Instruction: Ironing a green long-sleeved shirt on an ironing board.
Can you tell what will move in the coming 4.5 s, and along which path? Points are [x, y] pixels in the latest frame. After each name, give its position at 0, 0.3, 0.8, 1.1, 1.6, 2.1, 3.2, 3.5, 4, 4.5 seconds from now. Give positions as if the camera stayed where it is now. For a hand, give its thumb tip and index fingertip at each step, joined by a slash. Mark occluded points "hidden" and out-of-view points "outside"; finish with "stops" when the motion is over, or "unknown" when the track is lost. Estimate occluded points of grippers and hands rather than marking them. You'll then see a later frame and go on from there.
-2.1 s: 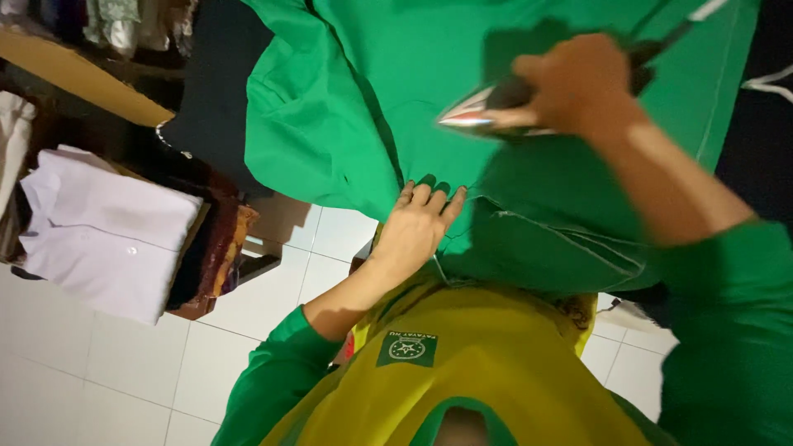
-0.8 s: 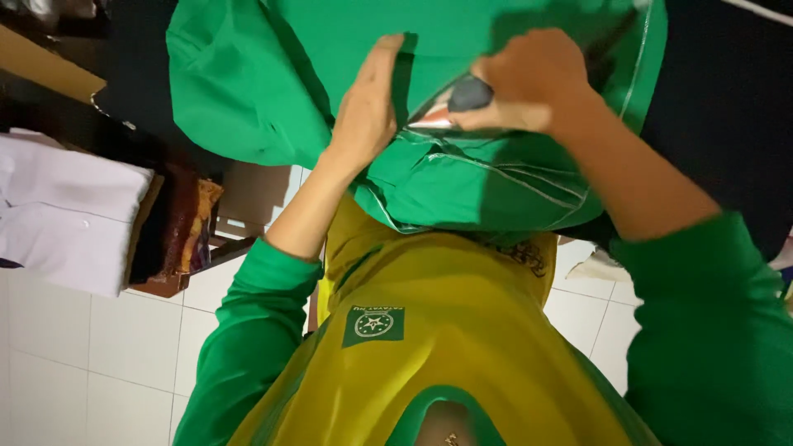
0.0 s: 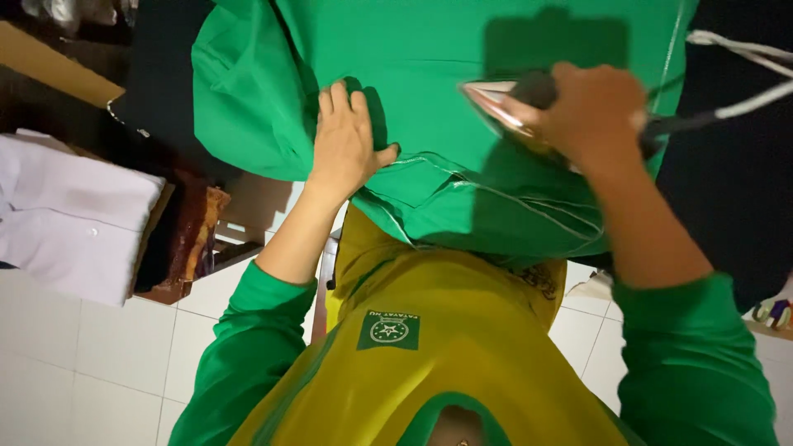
clothes iron with grey handle: [558, 118] [445, 95] [560, 126] [671, 138] [602, 28] [558, 77] [447, 71] [410, 61] [355, 66] [341, 83]
green long-sleeved shirt: [434, 105] [434, 105] [434, 105] [434, 105] [434, 105] [434, 105] [435, 99] [423, 95] [408, 100] [401, 113]
left hand: [394, 150]/[356, 100] [364, 142]/[330, 93] [462, 115]/[462, 43] [500, 127]/[515, 58] [480, 118]/[478, 69] [429, 116]/[418, 64] [220, 68]/[195, 73] [181, 66]/[184, 75] [169, 71]/[171, 78] [151, 69]/[150, 80]
right hand: [503, 109]/[560, 91] [377, 82]/[434, 68] [501, 129]/[542, 104] [616, 120]/[673, 116] [551, 15]/outside [506, 55]/[565, 45] [399, 66]/[441, 41] [361, 63]/[398, 30] [293, 76]/[332, 48] [286, 96]/[318, 70]

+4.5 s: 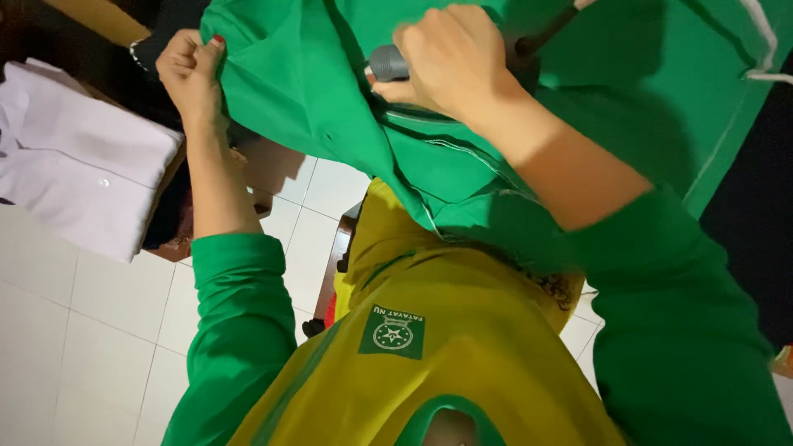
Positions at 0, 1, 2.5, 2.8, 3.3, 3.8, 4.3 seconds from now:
clothes iron with grey handle: [440, 74] [566, 143] [631, 124] [639, 164] [699, 239] [677, 234] [584, 165]
green long-sleeved shirt: [477, 105] [443, 102] [534, 115] [534, 115] [534, 115] [526, 129] [522, 126]
left hand: [217, 39]/[214, 51] [205, 27]/[199, 30] [611, 241]/[620, 233] [579, 217]/[583, 209] [539, 216]/[546, 202] [505, 233]/[509, 219] [502, 233]/[525, 220]
right hand: [377, 84]/[417, 58] [514, 157]/[562, 125] [583, 121]/[623, 95] [594, 155]/[641, 141] [650, 240]/[697, 217] [621, 234]/[670, 219] [541, 163]/[588, 143]

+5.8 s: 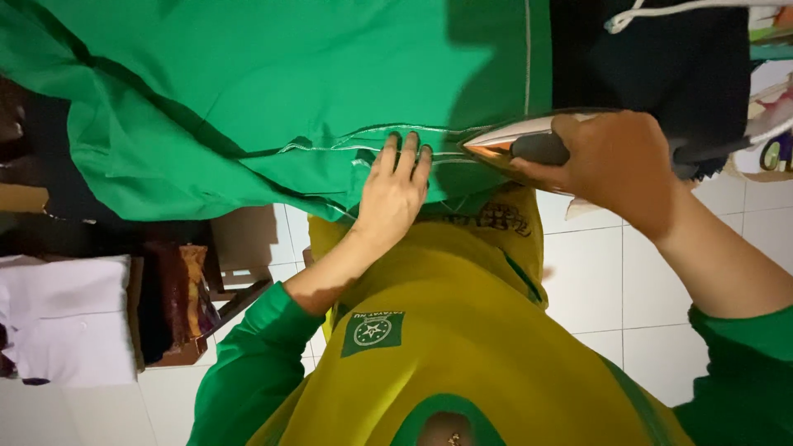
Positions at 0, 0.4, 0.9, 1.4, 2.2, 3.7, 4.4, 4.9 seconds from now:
clothes iron with grey handle: [572, 149] [533, 151] [501, 148] [469, 132] [441, 128] [356, 146] [322, 145] [298, 133]
left hand: [421, 181]/[426, 146] [404, 179]/[414, 148] [387, 186]/[373, 139] [378, 184]/[353, 143] [74, 151]/[52, 153] [51, 138]/[57, 142] stops
right hand: [519, 167]/[573, 145] [483, 169]/[542, 150] [451, 168]/[506, 139] [421, 152]/[473, 126] [396, 152]/[445, 119] [321, 171]/[364, 137] [289, 171]/[325, 130] [266, 159]/[298, 121]

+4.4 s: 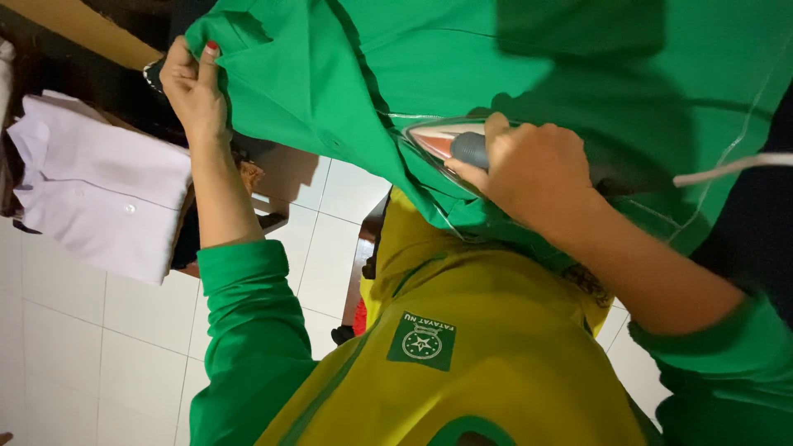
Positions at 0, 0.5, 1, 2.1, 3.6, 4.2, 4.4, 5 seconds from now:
clothes iron with grey handle: [498, 159] [480, 138] [460, 132] [470, 124] [466, 135] [522, 153] [496, 141] [567, 164]
green long-sleeved shirt: [483, 102] [477, 102] [477, 94] [471, 91] [469, 97] [475, 101] stops
right hand: [452, 170]/[505, 145] [434, 150]/[485, 126] [409, 144]/[456, 121] [425, 136]/[473, 106] [419, 148]/[466, 119] [468, 160]/[522, 137] [444, 148]/[497, 124] [509, 170]/[565, 149]

